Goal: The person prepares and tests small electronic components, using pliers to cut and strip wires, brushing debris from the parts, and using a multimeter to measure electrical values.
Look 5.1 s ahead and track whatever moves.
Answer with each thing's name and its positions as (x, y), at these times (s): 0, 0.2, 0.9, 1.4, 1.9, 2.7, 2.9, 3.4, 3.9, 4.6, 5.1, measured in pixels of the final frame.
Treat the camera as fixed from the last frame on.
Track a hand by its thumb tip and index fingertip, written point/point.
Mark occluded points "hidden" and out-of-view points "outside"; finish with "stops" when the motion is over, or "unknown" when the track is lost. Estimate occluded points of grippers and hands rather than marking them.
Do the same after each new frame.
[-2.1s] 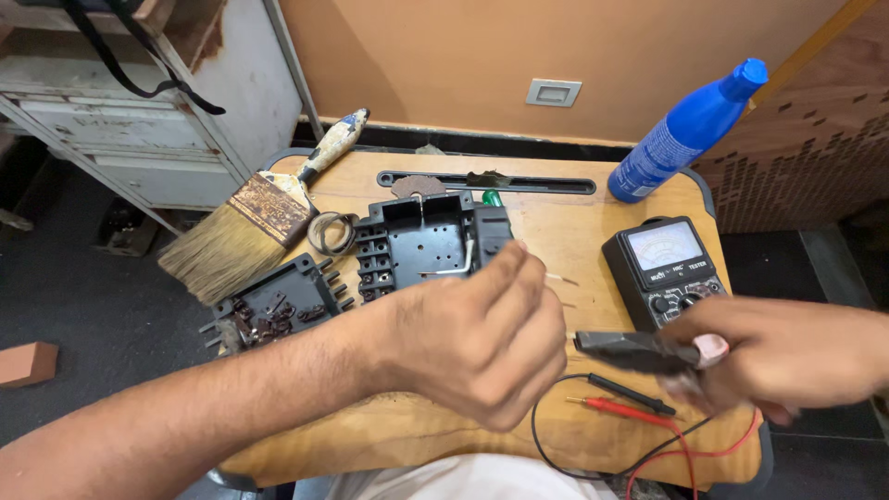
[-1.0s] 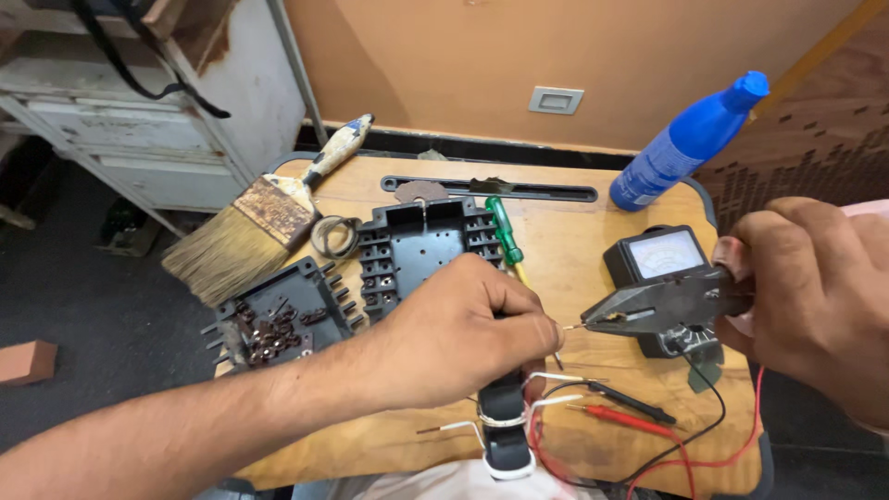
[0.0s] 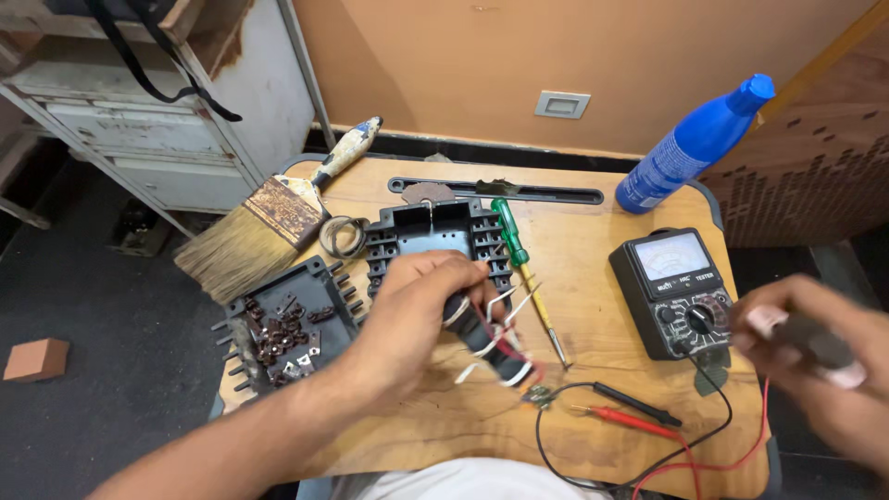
black coil assembly with wires: (479, 333) (514, 301) (505, 215) (525, 217) (366, 137) (470, 179) (459, 173) (468, 168) (479, 168) (315, 112) (431, 191)
pink-handled pliers: (813, 347) (729, 361) (583, 344) (575, 335) (608, 334) (544, 301) (552, 261) (548, 277) (544, 305) (546, 313) (546, 283)
left hand: (478, 264)/(484, 297) (476, 254)/(496, 265) (468, 219)/(476, 210) (498, 240)/(498, 226) (312, 161)/(320, 143) (417, 201)/(427, 191) (419, 186)/(424, 179) (427, 175)/(431, 174) (434, 177)/(435, 175) (291, 144)/(299, 133) (393, 219)/(385, 213)
right hand: (760, 342)/(753, 325) (679, 369)/(676, 339) (567, 376)/(558, 372) (555, 367)/(562, 369) (582, 371)/(589, 357) (526, 343)/(532, 335) (556, 295)/(563, 288) (544, 319)/(546, 316) (531, 337)/(525, 341) (536, 315)/(560, 309) (533, 315)/(525, 304)

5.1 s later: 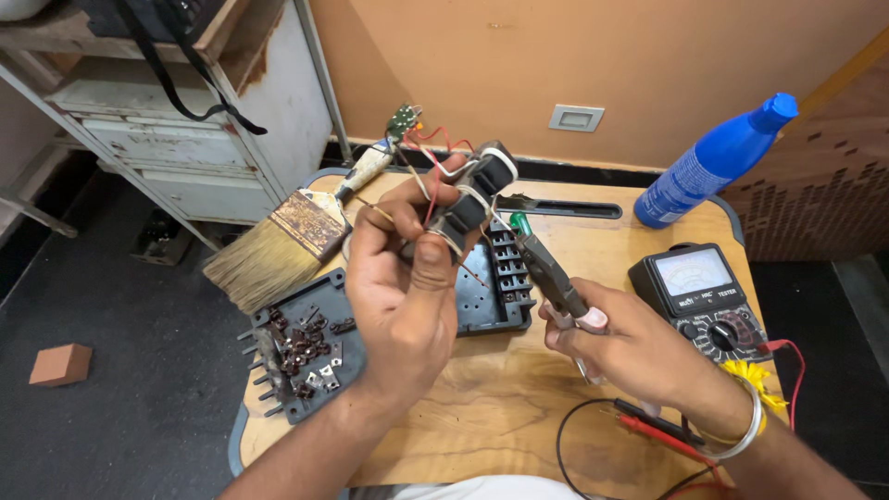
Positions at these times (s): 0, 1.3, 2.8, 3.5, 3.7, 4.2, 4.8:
black coil assembly with wires: (465, 212) (499, 218) hidden hidden hidden hidden hidden
pink-handled pliers: (569, 303) (581, 320) (687, 350) outside (782, 320) (695, 360) (747, 432)
left hand: (428, 240)/(417, 233) (459, 230)/(451, 231) (564, 354)/(545, 339) (531, 352)/(502, 350) (552, 366)/(524, 359) (570, 393)/(541, 380) (578, 474)/(571, 434)
right hand: (556, 336)/(547, 324) (560, 336)/(573, 344) (731, 377)/(730, 356) (765, 326)/(764, 292) (787, 332)/(783, 284) (738, 366)/(704, 320) (795, 443)/(743, 414)

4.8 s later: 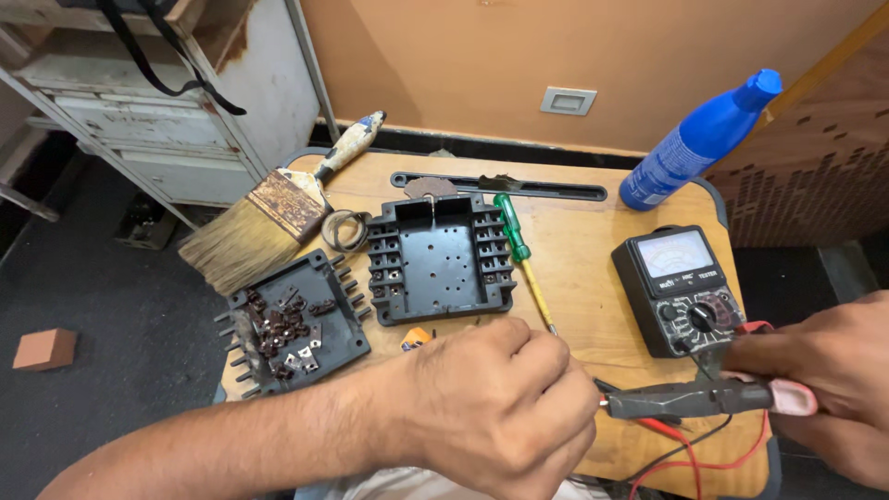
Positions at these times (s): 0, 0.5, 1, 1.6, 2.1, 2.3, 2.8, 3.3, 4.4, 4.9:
black coil assembly with wires: hidden hidden hidden hidden (465, 407) (495, 390) (510, 375) (545, 323) (576, 314) (587, 280)
pink-handled pliers: (715, 399) (720, 367) (724, 336) (689, 379) (847, 280) (725, 312) (562, 246) (570, 260) stops
left hand: (543, 437)/(536, 398) (482, 376)/(462, 375) (544, 391)/(515, 391) (539, 426)/(517, 415) (482, 359)/(450, 372) (506, 336)/(490, 344) (513, 308)/(510, 331) (533, 271)/(532, 276) (531, 323)/(528, 297) (574, 246)/(563, 258)
right hand: (762, 409)/(714, 383) (773, 368)/(742, 329) (767, 341)/(735, 278) (738, 381)/(703, 326) (748, 391)/(729, 344) (688, 356)/(686, 324) (559, 270)/(588, 252) (580, 358)/(573, 294) (621, 340)/(612, 291) (605, 323)/(610, 280)

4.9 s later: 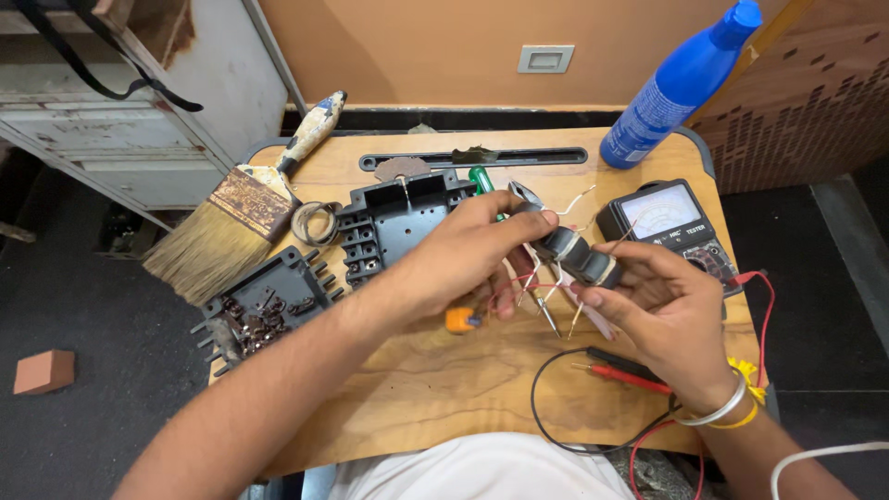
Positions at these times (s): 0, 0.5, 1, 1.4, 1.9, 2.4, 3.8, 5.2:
black coil assembly with wires: (569, 250) (568, 250) (569, 275) (532, 224) (480, 189) (248, 141) (360, 147) (402, 180)
wide worn paintbrush: (253, 203) (253, 203) (253, 203) (253, 203) (253, 203) (253, 203) (488, 8) (656, 68)
left hand: (550, 216)/(543, 229) (503, 294)/(531, 205) (549, 271)/(542, 254) (529, 233)/(524, 248) (473, 209)/(470, 197) (234, 164)/(255, 166) (351, 153)/(345, 161) (402, 196)/(378, 186)
right hand: (593, 295)/(596, 248) (589, 286)/(600, 247) (622, 230)/(592, 257) (600, 246)/(587, 235) (659, 225)/(662, 222) (777, 208)/(785, 214) (624, 126)/(638, 93) (823, 47)/(758, 72)

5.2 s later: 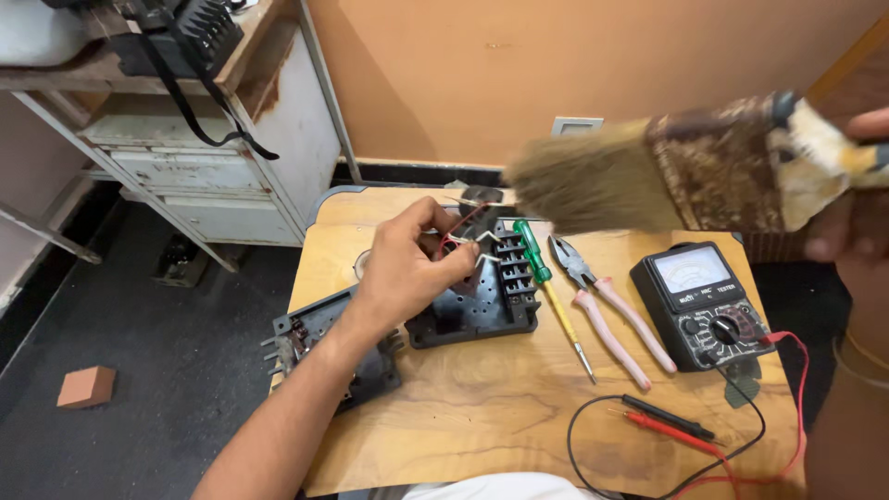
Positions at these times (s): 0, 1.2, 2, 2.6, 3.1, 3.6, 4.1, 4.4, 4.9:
black coil assembly with wires: (469, 233) (496, 288) (511, 255) (500, 209) (495, 188) (512, 186) (502, 175) (491, 181) (498, 194)
wide worn paintbrush: (715, 169) (653, 251) (698, 257) (706, 224) (729, 238) (811, 190) (698, 213) (783, 193) (820, 140)
left hand: (469, 246)/(447, 237) (496, 304)/(486, 274) (499, 279)/(482, 252) (487, 206)/(489, 216) (492, 196)/(483, 191) (505, 196)/(496, 188) (490, 190)/(486, 176) (478, 190)/(485, 169) (485, 211)/(490, 180)
right hand: (839, 154)/(786, 168) (703, 264)/(677, 218) (698, 291)/(669, 239) (691, 225)/(742, 183) (710, 232)/(747, 185) (728, 220)/(757, 185) (686, 230)/(731, 185) (707, 235)/(752, 184) (742, 173)/(781, 135)

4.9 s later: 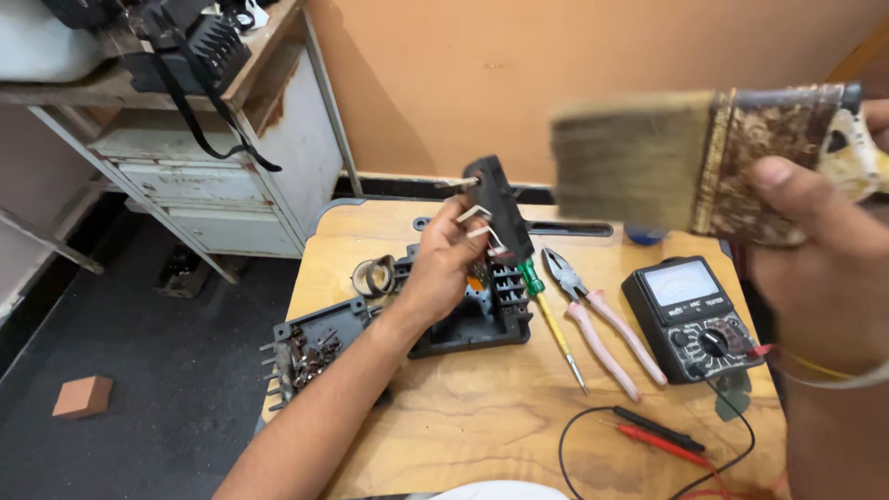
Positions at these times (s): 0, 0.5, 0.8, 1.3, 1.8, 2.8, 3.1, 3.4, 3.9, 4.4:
black coil assembly with wires: (499, 211) (484, 223) (448, 222) (442, 246) (446, 255) (458, 202) (490, 211) (484, 207) (497, 183) (490, 208)
wide worn paintbrush: (771, 164) (718, 219) (603, 290) (755, 191) (650, 145) (681, 282) (779, 239) (734, 255) (571, 262) (601, 271)
left hand: (486, 227)/(491, 197) (478, 241)/(494, 202) (462, 256)/(477, 214) (445, 260)/(472, 239) (445, 263)/(475, 260) (451, 221)/(479, 190) (480, 218)/(475, 206) (480, 235)/(469, 212) (496, 235)/(484, 208) (492, 234)/(477, 210)
right hand: (721, 192)/(756, 157) (685, 232)/(724, 212) (642, 317)/(679, 270) (714, 255)/(733, 201) (652, 162)/(694, 132) (703, 278)/(705, 246) (778, 243)/(762, 212) (714, 288)/(726, 265) (584, 283)/(635, 254) (606, 262)/(645, 241)

